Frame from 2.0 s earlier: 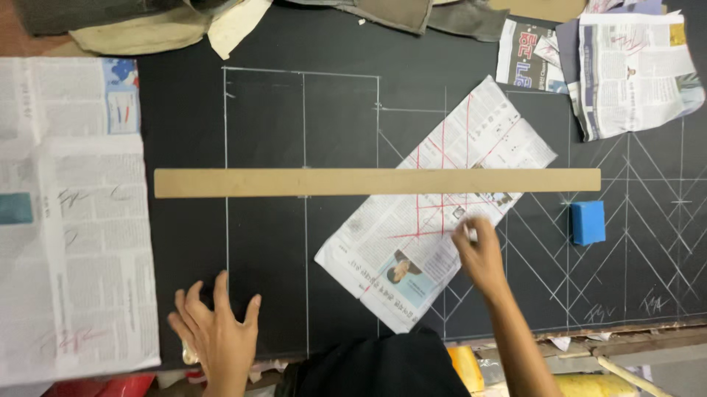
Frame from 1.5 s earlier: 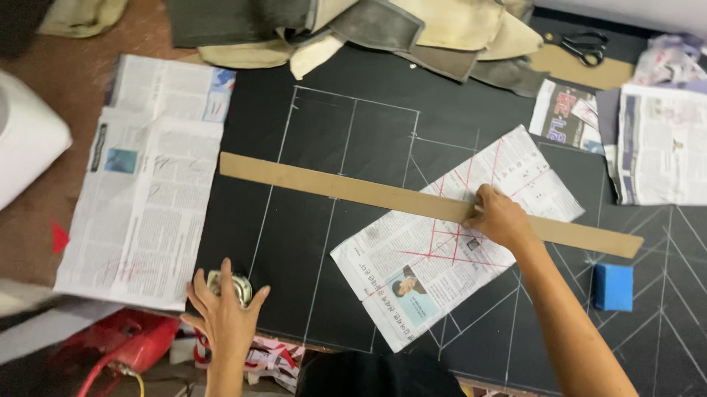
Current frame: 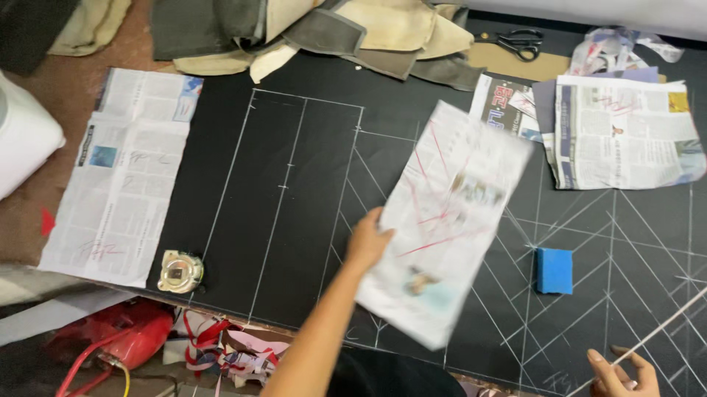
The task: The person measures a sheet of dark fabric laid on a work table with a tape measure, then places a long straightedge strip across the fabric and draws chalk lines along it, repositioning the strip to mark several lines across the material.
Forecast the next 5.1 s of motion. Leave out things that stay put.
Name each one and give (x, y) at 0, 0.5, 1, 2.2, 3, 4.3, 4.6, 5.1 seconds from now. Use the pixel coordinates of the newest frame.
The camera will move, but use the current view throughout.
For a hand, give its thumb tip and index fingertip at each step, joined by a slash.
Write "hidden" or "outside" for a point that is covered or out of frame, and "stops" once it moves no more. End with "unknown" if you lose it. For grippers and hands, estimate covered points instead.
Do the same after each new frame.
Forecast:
long tan straightedge strip: (683, 310) (629, 233) (454, 236) (284, 194) (275, 201) (280, 189) stops
newspaper pattern with red lines: (447, 218) (317, 235) stops
round glass and metal weight: (181, 271) (181, 271) (183, 272) (171, 176) stops
white chalk stick: hidden hidden (410, 343) (216, 232) (213, 240) (207, 239) stops
left hand: (392, 231)/(382, 208) (354, 249)/(351, 220) (202, 293)/(208, 255) (305, 136)/(320, 117) (306, 151)/(326, 134) stops
right hand: (590, 349)/(613, 350) (529, 362)/(559, 350) (379, 327)/(425, 321) (214, 221)/(246, 218) (210, 227)/(243, 232) (198, 224)/(240, 226) stops

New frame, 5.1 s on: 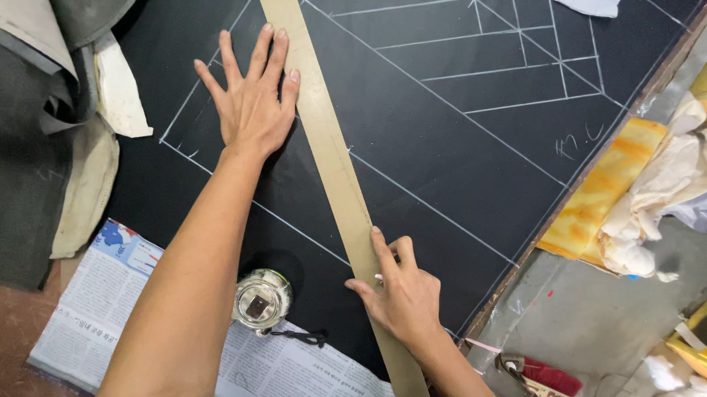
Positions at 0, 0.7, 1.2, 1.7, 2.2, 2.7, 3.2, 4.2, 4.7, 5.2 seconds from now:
white chalk stick: (379, 277) (378, 278) (379, 278) (377, 283) (378, 282) (407, 237) (367, 167) (338, 105) outside (351, 146)
left hand: (293, 75)/(282, 33) (294, 73)/(279, 31) (295, 75)/(272, 35) (292, 73)/(287, 38) (301, 78)/(285, 39) (303, 81)/(283, 40) (322, 139)/(285, 36) (320, 148)/(286, 34) stops
right hand: (348, 286)/(375, 229) (348, 287)/(375, 230) (348, 286)/(376, 229) (349, 287)/(377, 233) (350, 286)/(374, 232) (395, 246)/(390, 226) (366, 172)/(367, 153) (343, 110)/(348, 111) outside (356, 148)/(357, 147)

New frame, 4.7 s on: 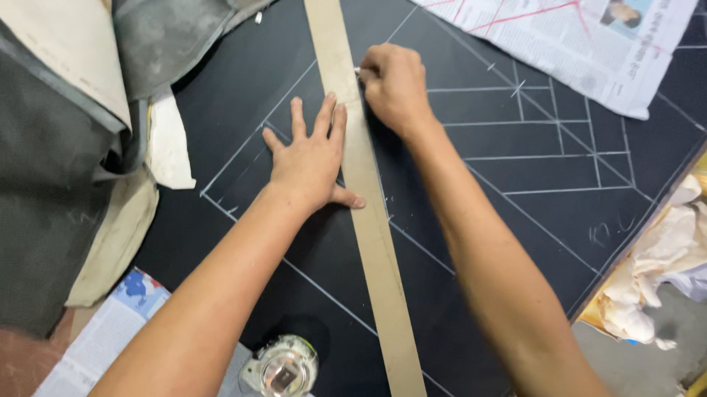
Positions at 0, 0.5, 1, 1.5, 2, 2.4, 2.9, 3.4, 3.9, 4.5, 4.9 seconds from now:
long tan straightedge strip: (372, 226) (374, 231) (376, 241) (389, 261) (491, 211) (492, 217) (429, 232) (417, 229) (416, 234) stops
round glass and metal weight: (283, 369) (283, 369) (283, 369) (287, 361) (288, 352) (283, 354) (276, 357) stops
white chalk stick: (359, 72) (394, 221) (468, 385) outside (669, 349) (650, 288) (631, 228) (646, 212) (649, 219) stops
left hand: (359, 213)/(336, 104) (360, 216)/(339, 105) (359, 204)/(336, 103) (327, 363)/(288, 317) (325, 350)/(298, 317) (328, 306)/(278, 282) (309, 220)/(244, 217) (296, 230)/(247, 230) (296, 233)/(252, 225) stops
right hand: (359, 65)/(362, 62) (399, 224)/(400, 223) outside/(450, 390) outside (614, 381)/(642, 343) (687, 300)/(675, 249) (620, 272)/(606, 229) (634, 257)/(621, 219) (645, 264)/(630, 224) (641, 272)/(622, 228) (614, 262)/(601, 214)

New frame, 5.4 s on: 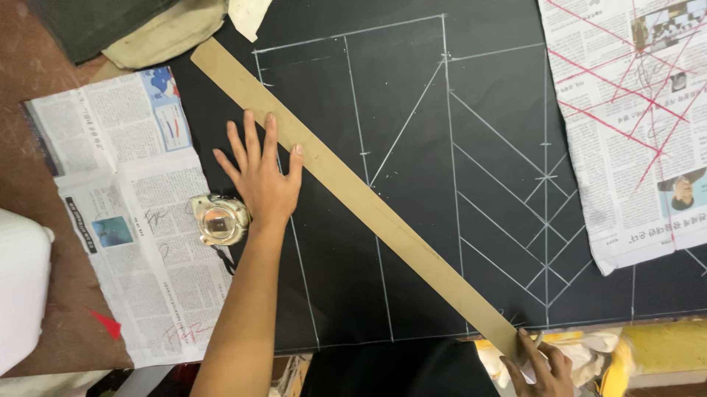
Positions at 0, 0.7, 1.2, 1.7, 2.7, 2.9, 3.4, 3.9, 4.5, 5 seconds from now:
long tan straightedge strip: (377, 216) (378, 214) (372, 211) (375, 211) (360, 193) (355, 188) (358, 191) (375, 209) (381, 218) (387, 225)
white chalk stick: (538, 339) (535, 284) (374, 192) (375, 185) (297, 107) (266, 78) (347, 156) (393, 169) (479, 261) (476, 255)
left hand: (300, 149)/(271, 117) (303, 149)/(273, 115) (333, 183)/(269, 113) (337, 183)/(269, 112) (338, 181)/(273, 112) (339, 179)/(274, 110) (341, 182)/(277, 109) (342, 180)/(275, 110) (333, 176)/(276, 118) (350, 255)/(321, 227)
right hand: (501, 358)/(519, 326) (523, 302)/(520, 287) (385, 202)/(378, 187) (387, 194)/(376, 183) (314, 111)/(299, 106) (277, 77)/(267, 75) (366, 157)/(348, 155) (410, 177)/(393, 168) (444, 295)/(466, 268) (442, 294)/(462, 274)

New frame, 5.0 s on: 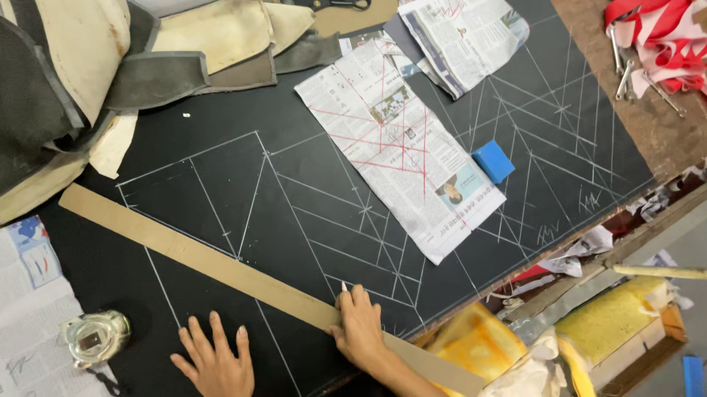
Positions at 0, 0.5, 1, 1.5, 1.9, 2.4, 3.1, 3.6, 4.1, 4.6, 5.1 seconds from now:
white chalk stick: (344, 287) (344, 287) (342, 287) (341, 286) (341, 286) (338, 284) (337, 283) (338, 287) (341, 289) (338, 284) (251, 292)
left hand: (243, 330)/(212, 315) (240, 327)/(210, 313) (241, 326)/(210, 310) (241, 325)/(211, 309) (241, 325)/(212, 309) (242, 325)/(212, 308) (226, 313)/(196, 298) (188, 258)/(150, 242) (188, 260)/(151, 243) (192, 260)/(152, 243) (192, 260)/(148, 231)
right hand: (329, 331)/(337, 306) (326, 334)/(336, 306) (326, 331)/(335, 303) (326, 332)/(331, 300) (325, 332)/(330, 298) (323, 330)/(331, 300) (319, 324)/(323, 294) (323, 328)/(326, 296) (325, 330)/(329, 299) (326, 311)/(325, 296) (262, 296)/(254, 287)

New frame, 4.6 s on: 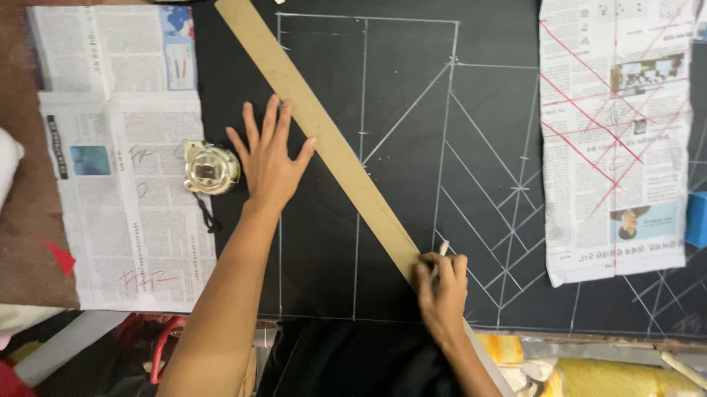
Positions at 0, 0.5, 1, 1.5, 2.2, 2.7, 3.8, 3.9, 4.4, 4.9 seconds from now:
long tan straightedge strip: (367, 198) (367, 197) (366, 195) (364, 191) (379, 202) (365, 196) (410, 189) (416, 209) (371, 216) (355, 207)
white chalk stick: (443, 249) (362, 211) (361, 216) (302, 130) (364, 221) (441, 222) (425, 316) (408, 318) (349, 295) (320, 293)
left hand: (315, 142)/(285, 102) (315, 142)/(287, 87) (302, 113)/(290, 87) (295, 95)/(284, 77) (307, 95)/(299, 74) (296, 91)/(283, 75) (267, 147)/(251, 112) (289, 135)/(284, 103) (412, 134)/(435, 92) (413, 133)/(438, 93)
right hand: (416, 267)/(423, 253) (370, 221)/(367, 208) (367, 230)/(362, 214) (310, 149)/(302, 131) (369, 232)/(365, 221) (416, 251)/(426, 227) (406, 323)/(413, 314) (387, 321)/(398, 312) (331, 292)/(346, 283) (275, 281)/(321, 278)

